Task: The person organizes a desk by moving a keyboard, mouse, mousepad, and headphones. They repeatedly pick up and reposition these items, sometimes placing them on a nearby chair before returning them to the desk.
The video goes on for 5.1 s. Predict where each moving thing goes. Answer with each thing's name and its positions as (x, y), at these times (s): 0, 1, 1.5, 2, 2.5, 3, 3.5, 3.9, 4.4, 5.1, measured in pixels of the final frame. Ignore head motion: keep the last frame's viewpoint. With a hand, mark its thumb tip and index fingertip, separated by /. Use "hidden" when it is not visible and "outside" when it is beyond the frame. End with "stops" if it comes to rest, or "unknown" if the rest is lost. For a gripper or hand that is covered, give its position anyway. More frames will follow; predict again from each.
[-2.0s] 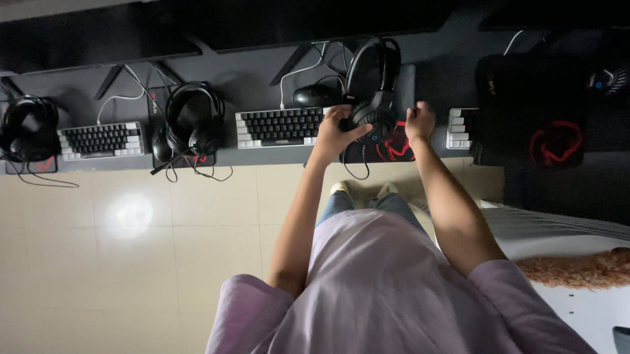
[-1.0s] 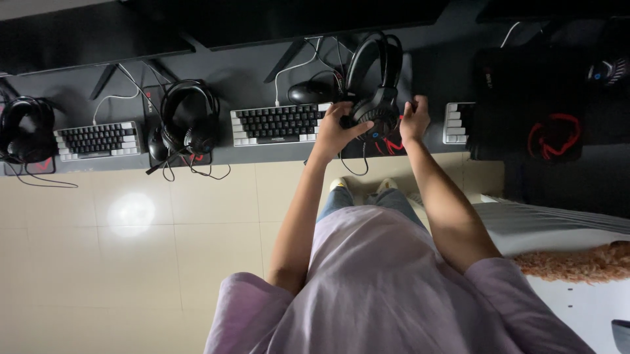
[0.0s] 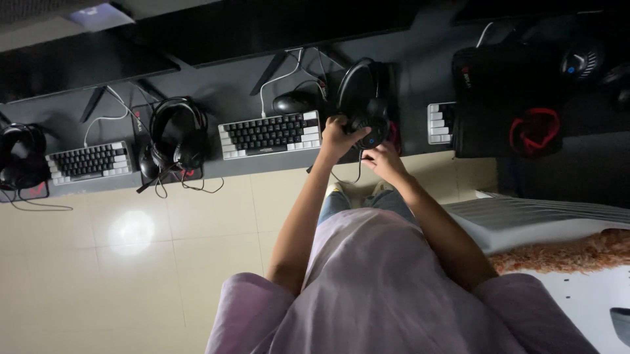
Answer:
black gaming headset: (364, 102) (394, 100) (380, 106) stops
black wired mouse: (294, 102) (294, 102) (294, 102) (299, 99) (302, 93) (327, 120) (324, 130) (334, 133) (340, 122) (323, 128)
left hand: (367, 131)/(351, 125) (385, 118)/(386, 116) (292, 110)/(281, 94) (296, 113)/(287, 90) (306, 102)/(293, 86) (333, 128)/(324, 118) (320, 134)/(317, 118) (335, 136)/(332, 120) (347, 133)/(343, 118) (384, 125)/(391, 101)
right hand: (364, 161)/(365, 155) (415, 116)/(422, 97) (305, 147)/(304, 133) (317, 123)/(320, 116) (323, 126)/(342, 107) (333, 129)/(342, 118) (342, 134)/(347, 126) (345, 131)/(345, 126) (338, 139)/(343, 126) (387, 133)/(396, 107)

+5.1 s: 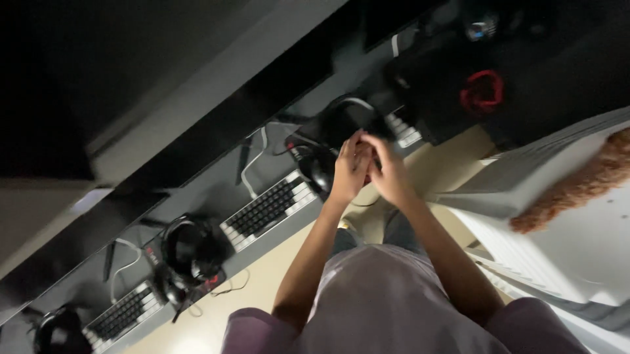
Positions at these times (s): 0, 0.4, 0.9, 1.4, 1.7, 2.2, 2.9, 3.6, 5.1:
black mousepad with red logo: (448, 87) (443, 89) (434, 96) (436, 97) (450, 98) (538, 152) outside (616, 252) (543, 135)
black mousepad with red logo: hidden hidden hidden hidden hidden (536, 156) outside (614, 251) outside
left hand: (365, 153)/(360, 131) (418, 123)/(402, 111) (406, 123)/(388, 125) (409, 113)/(398, 110) (424, 95)/(414, 84) (523, 129)/(519, 114) (610, 220)/(599, 203) (559, 250)/(566, 229) (501, 119)/(492, 106)
right hand: (371, 159)/(366, 136) (467, 105)/(474, 86) (469, 99)/(485, 83) (467, 98)/(487, 85) (484, 94)/(495, 88) (574, 168)/(550, 168) outside (626, 280)/outside (582, 141)/(594, 131)

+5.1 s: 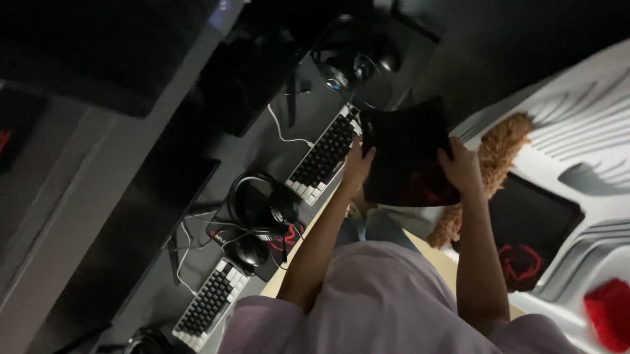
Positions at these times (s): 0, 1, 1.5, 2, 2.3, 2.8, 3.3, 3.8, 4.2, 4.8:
black mousepad with red logo: (408, 155) (512, 229) hidden hidden hidden hidden hidden hidden hidden hidden
black computer monitor: (266, 54) (266, 54) (266, 54) (266, 54) (266, 54) (250, 32) (240, 35) (240, 43) (251, 50) (251, 50)
left hand: (373, 148)/(366, 134) (484, 215)/(484, 200) (383, 141)/(391, 131) (271, 96)/(277, 97) (258, 91)/(260, 91) (256, 82)/(248, 76) (246, 90)/(252, 85) (239, 92)/(232, 85) (245, 100)/(243, 105) (325, 153)/(292, 132)
right hand: (442, 151)/(448, 139) (544, 257)/(564, 249) (401, 142)/(399, 127) (300, 36)/(294, 40) (310, 41)/(307, 56) (315, 24)/(278, 34) (300, 30)/(263, 40) (296, 31)/(261, 46) (285, 40)/(284, 58) (317, 140)/(311, 128)

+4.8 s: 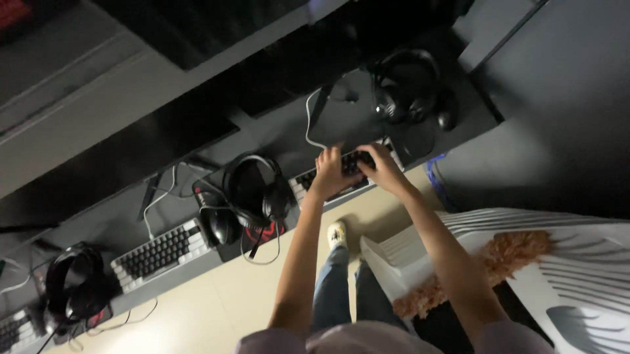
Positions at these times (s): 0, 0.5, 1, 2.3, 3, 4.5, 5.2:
black mousepad with red logo: hidden hidden hidden (487, 337) (485, 323) (502, 152) (476, 150)
black and white keyboard: (346, 175) (347, 169) (346, 162) (372, 166) stops
black wired mouse: (446, 110) (446, 110) (446, 110) (446, 110) (446, 110) (459, 121) (448, 117)
left hand: (360, 177)/(340, 141) (342, 192)/(336, 148) (342, 187)/(334, 140) (453, 328)/(464, 309) (474, 281)/(476, 282) (456, 131)/(475, 108) (436, 120)/(456, 99)
right hand: (361, 162)/(360, 147) (370, 173)/(348, 143) (371, 170)/(348, 136) outside (523, 345)/(530, 324) (539, 160)/(544, 151) (503, 149)/(508, 142)

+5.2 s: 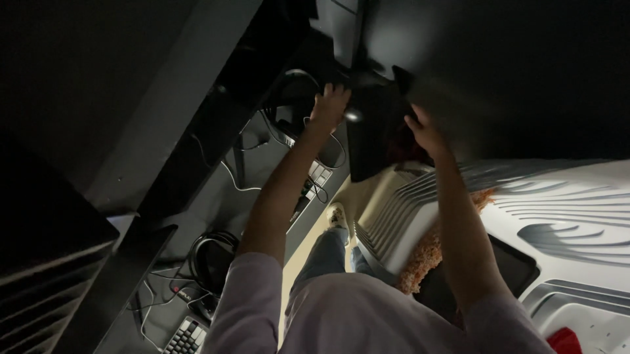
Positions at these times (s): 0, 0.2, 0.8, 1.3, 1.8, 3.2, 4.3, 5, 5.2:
black mousepad with red logo: (386, 128) (386, 129) (377, 119) (374, 107) (369, 115) (373, 108) (348, 111) stops
black wired mouse: (348, 108) (345, 105) (335, 106) (341, 107) (353, 106) (345, 120) stops
left hand: (339, 117)/(346, 90) (338, 122)/(340, 84) (332, 124)/(329, 84) (340, 126)/(341, 87) (341, 127)/(347, 92) (305, 107)/(308, 93) (289, 109)/(286, 99) (354, 168)/(357, 155) (358, 150)/(356, 147)
right hand: (405, 119)/(410, 107) (403, 114)/(412, 99) (363, 101)/(366, 85) (364, 88)/(362, 79) (370, 90)/(363, 70) (380, 145)/(393, 136) (364, 148)/(368, 153) (387, 139)/(380, 141) (381, 137)/(379, 141)

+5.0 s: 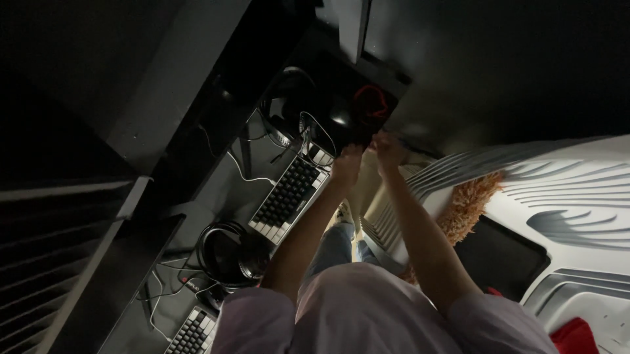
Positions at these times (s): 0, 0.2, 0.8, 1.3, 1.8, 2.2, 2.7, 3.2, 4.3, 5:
black gaming headset with blue light: (289, 106) (289, 106) (295, 101) (293, 98) (291, 106) (289, 106) (305, 107) (334, 98) (338, 86) (338, 86)
left hand: (354, 163)/(357, 150) (358, 145)/(357, 142) (298, 105)/(290, 100) (293, 103)/(284, 94) (294, 114)/(287, 98) (291, 133)/(263, 122) (321, 153)/(294, 122) (358, 145)/(328, 116) (345, 192)/(338, 173) (450, 287)/(456, 264)
right hand: (388, 134)/(380, 136) (381, 132)/(379, 136) (391, 133)/(387, 140) (376, 132)/(376, 135) (372, 132)/(378, 131) (298, 129)/(313, 104) (318, 125)/(341, 99) (356, 103)/(366, 74) (348, 197)/(348, 177) (453, 276)/(462, 267)

